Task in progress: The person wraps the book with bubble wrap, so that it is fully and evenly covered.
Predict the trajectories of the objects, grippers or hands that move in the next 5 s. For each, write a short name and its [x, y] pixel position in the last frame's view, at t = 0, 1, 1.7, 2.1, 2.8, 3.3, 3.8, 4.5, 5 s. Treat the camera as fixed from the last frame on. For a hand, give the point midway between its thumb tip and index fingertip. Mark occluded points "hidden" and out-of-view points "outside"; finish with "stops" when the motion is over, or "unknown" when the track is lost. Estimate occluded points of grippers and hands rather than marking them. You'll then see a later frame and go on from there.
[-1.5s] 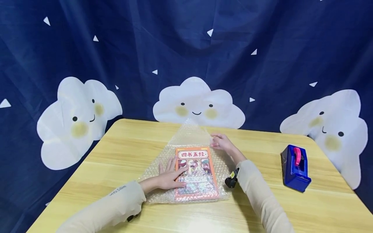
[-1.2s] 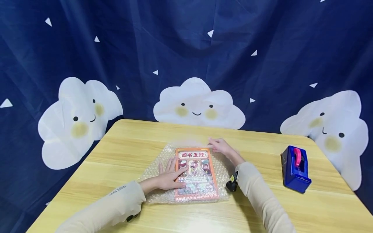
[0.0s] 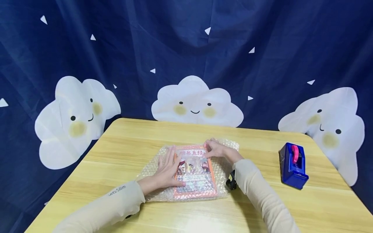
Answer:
left hand: [184, 169] [188, 178] unknown
right hand: [203, 154] [213, 148] [240, 152] [224, 161] [204, 165] [200, 168] [194, 158] [193, 159] [190, 163]

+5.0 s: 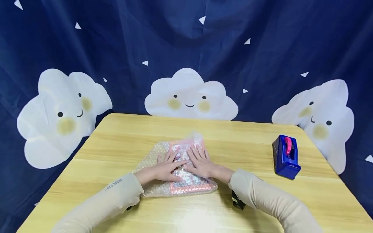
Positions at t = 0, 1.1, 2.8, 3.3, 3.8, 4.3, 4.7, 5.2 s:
bubble wrap sheet: [180, 168] [179, 167] [184, 166] [189, 166] stops
left hand: [184, 170] [171, 163] unknown

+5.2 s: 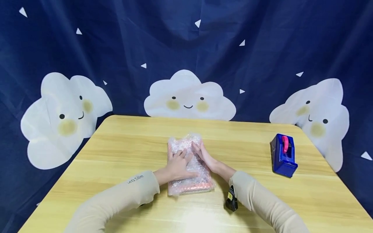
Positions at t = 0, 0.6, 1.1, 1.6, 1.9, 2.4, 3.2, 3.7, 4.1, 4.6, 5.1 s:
right hand: [196, 142] [199, 140] [214, 136] [238, 143] [249, 147] [272, 152] [294, 157] [297, 155] [299, 157] [303, 157] [300, 159]

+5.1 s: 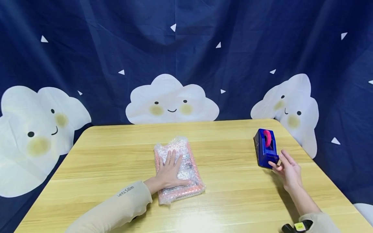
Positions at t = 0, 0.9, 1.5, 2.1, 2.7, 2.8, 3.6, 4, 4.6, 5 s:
right hand: [281, 151] [274, 157] stops

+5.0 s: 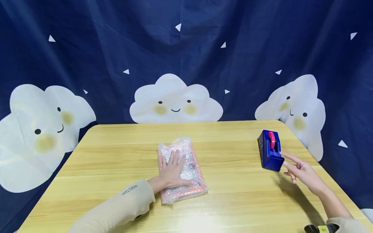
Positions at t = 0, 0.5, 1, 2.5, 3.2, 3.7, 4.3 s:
strip of clear tape: [281, 154] [249, 152] [217, 149] [185, 156] [187, 157] hidden hidden
right hand: [281, 158] [252, 156] [220, 152] [185, 160] [186, 163] [189, 158] [189, 158]

